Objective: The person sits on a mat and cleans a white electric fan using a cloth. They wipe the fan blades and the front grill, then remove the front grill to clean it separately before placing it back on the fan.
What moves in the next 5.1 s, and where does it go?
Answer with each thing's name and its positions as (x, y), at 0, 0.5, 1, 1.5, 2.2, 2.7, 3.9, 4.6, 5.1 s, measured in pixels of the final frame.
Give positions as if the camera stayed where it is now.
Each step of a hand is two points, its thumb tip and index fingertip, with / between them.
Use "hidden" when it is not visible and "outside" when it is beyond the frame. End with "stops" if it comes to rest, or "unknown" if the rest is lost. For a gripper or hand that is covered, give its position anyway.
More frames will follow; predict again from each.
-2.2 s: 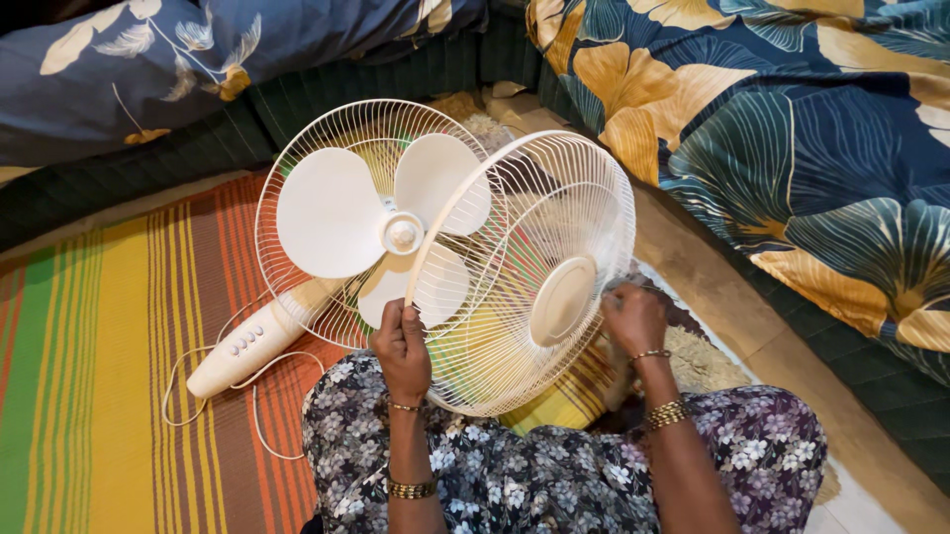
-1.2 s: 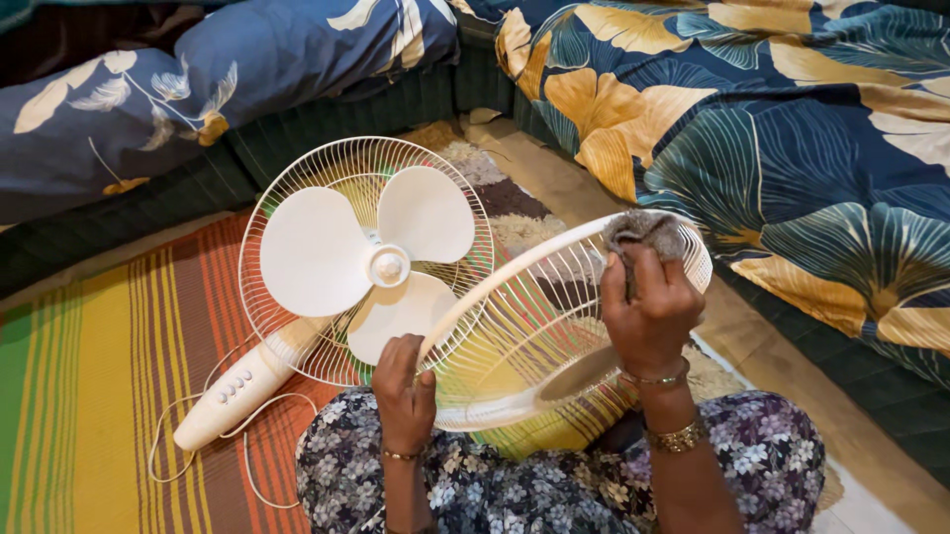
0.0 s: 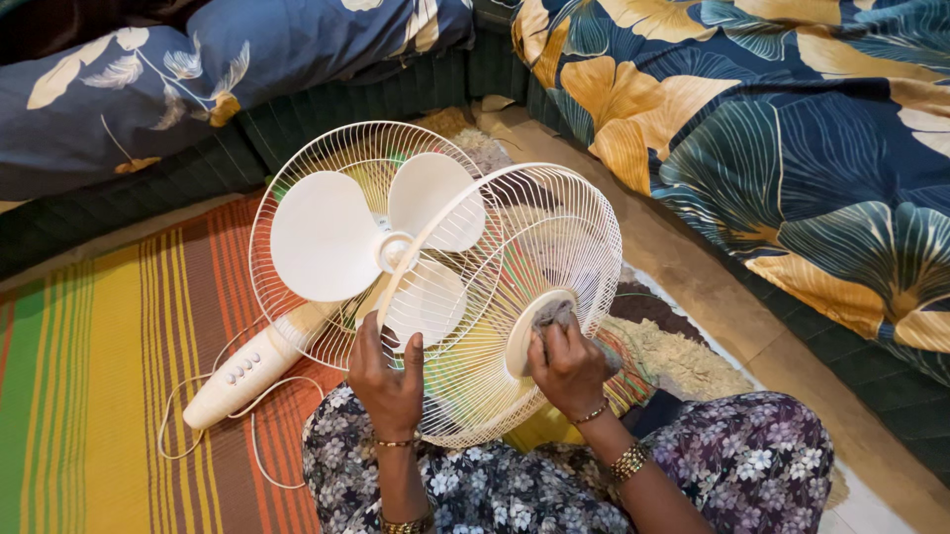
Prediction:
white wire front fan grill: (505, 304) (543, 310) (557, 320) (556, 314) (515, 302) (520, 303) (540, 308) (534, 306) (526, 306)
grey cleaning cloth: (561, 319) (656, 274) (631, 209) (636, 240) (561, 324) (569, 345) (656, 222) (629, 247) (599, 280)
left hand: (417, 332)/(381, 310) (455, 335)/(417, 305) (472, 344)/(433, 310) (471, 341)/(430, 309) (434, 331)/(391, 303) (440, 329)/(399, 303) (487, 360)/(417, 302) (474, 353)/(406, 306) (462, 353)/(396, 310)
right hand: (534, 335)/(550, 340) (626, 284)/(647, 259) (620, 230)/(624, 223) (616, 264)/(623, 260) (549, 344)/(556, 339) (557, 364)/(565, 361) (645, 253)/(667, 204) (605, 281)/(623, 237) (578, 312)/(589, 277)

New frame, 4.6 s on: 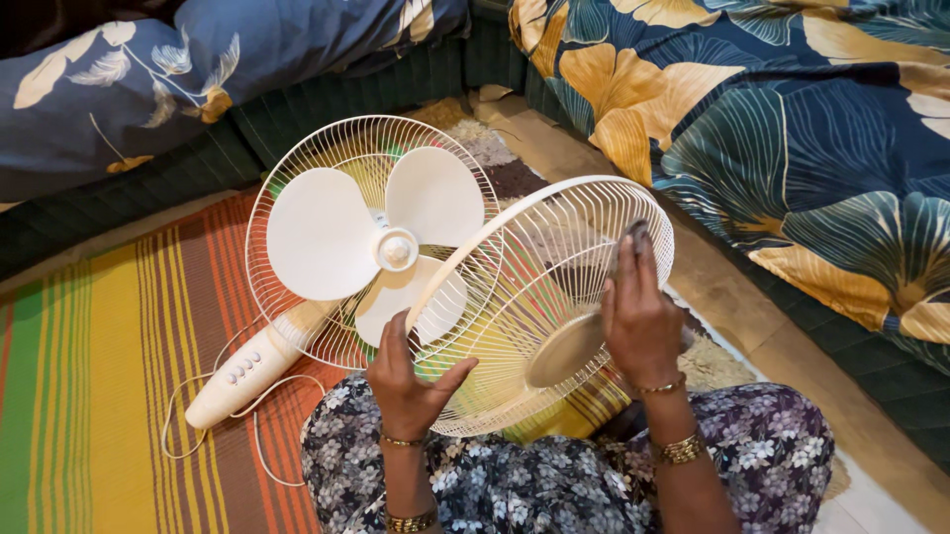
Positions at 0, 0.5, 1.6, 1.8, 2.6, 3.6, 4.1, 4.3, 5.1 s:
white wire front fan grill: (537, 307) (529, 307) (527, 303) (528, 303) (523, 305) (537, 310) (540, 312) (555, 315) (558, 317)
grey cleaning cloth: (635, 245) (604, 279) (594, 286) (594, 287) (580, 312) (593, 309) (592, 333) (619, 266) (609, 329)
left hand: (476, 356)/(406, 309) (465, 356)/(396, 313) (449, 345)/(395, 308) (463, 356)/(395, 309) (460, 351)/(392, 311) (464, 360)/(406, 314) (465, 362)/(405, 314) (478, 368)/(420, 316) (483, 373)/(421, 318)
right hand: (611, 280)/(629, 235) (582, 312)/(594, 276) (574, 322)/(584, 288) (575, 323)/(586, 287) (569, 340)/(572, 309) (591, 336)/(587, 307) (605, 363)/(594, 337) (635, 312)/(620, 282) (605, 356)/(596, 325)

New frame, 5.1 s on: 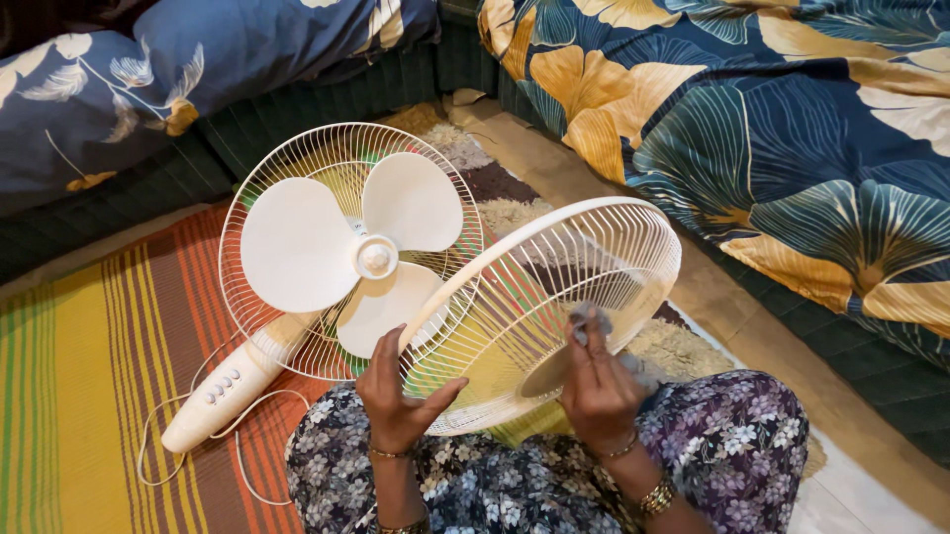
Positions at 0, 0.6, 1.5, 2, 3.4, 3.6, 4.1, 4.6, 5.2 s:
white wire front fan grill: (537, 316) (539, 319) (544, 319) (539, 318) (542, 318) (539, 317) (541, 319) (543, 315) (502, 281)
grey cleaning cloth: (588, 325) (586, 350) (595, 320) (584, 345) (590, 317) (585, 334) (586, 350) (589, 277) (540, 294)
left hand: (466, 375)/(402, 324) (467, 377)/(400, 324) (470, 380)/(408, 328) (467, 375)/(403, 324) (475, 377)/(410, 326) (472, 374)/(406, 325) (475, 374)/(410, 326) (479, 373)/(413, 322) (428, 314)/(377, 276)
right hand: (585, 351)/(575, 322) (582, 382)/(572, 351) (586, 348)/(578, 317) (579, 370)/(570, 343) (579, 345)/(572, 316) (578, 362)/(569, 332) (580, 376)/(572, 349) (577, 307)/(565, 276) (536, 321)/(525, 292)

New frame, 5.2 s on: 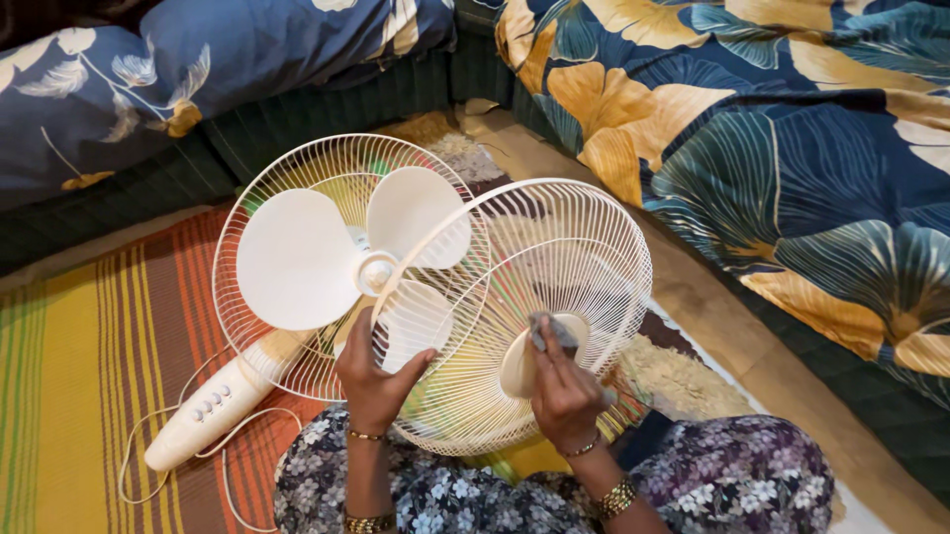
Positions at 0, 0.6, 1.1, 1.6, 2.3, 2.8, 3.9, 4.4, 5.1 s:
white wire front fan grill: (514, 316) (462, 305) (446, 304) (477, 280) (553, 315) (546, 298) (569, 264) (577, 265) (593, 303)
grey cleaning cloth: (554, 334) (503, 353) (579, 379) (595, 368) (642, 369) (698, 301) (645, 247) (609, 324) (671, 244)
left hand: (433, 348)/(381, 304) (360, 334)/(332, 307) (341, 338)/(320, 315) (362, 360)/(339, 345) (456, 391)/(389, 334) (528, 285)/(476, 228) (619, 210)/(580, 161) (622, 210)/(584, 157) (624, 257)/(619, 208)
right hand: (549, 361)/(538, 331) (502, 379)/(486, 353) (615, 343)/(619, 328) (625, 324)/(618, 307) (679, 318)/(681, 300) (711, 302)/(734, 268) (639, 257)/(645, 235) (621, 337)/(619, 319) (662, 270)/(679, 240)

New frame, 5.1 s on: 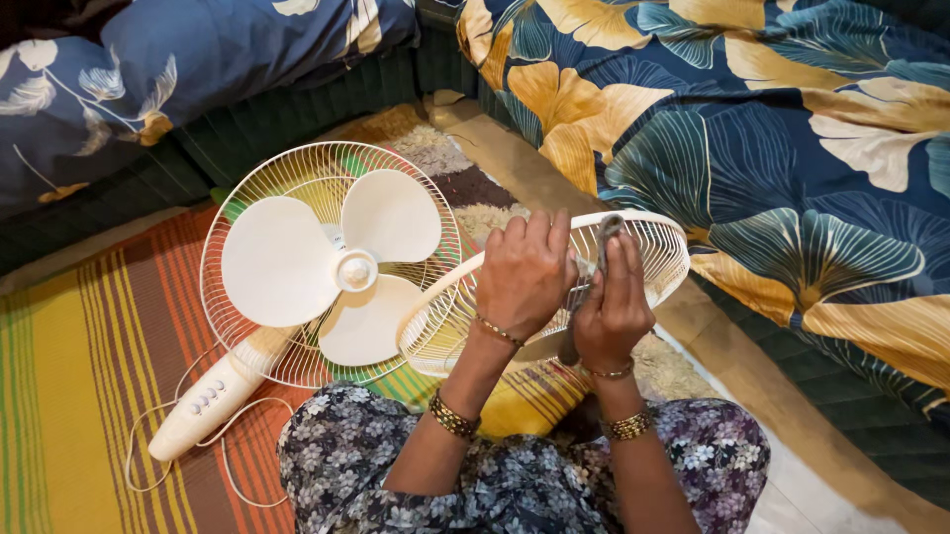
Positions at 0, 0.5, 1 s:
white wire front fan grill: (543, 297) (537, 293) (520, 295)
grey cleaning cloth: (609, 240) (595, 290) (570, 343)
left hand: (569, 253)/(562, 210) (563, 247)/(551, 206) (524, 240)/(511, 211)
right hand: (602, 264)/(615, 236) (585, 298)/(602, 276) (587, 340)/(599, 310)

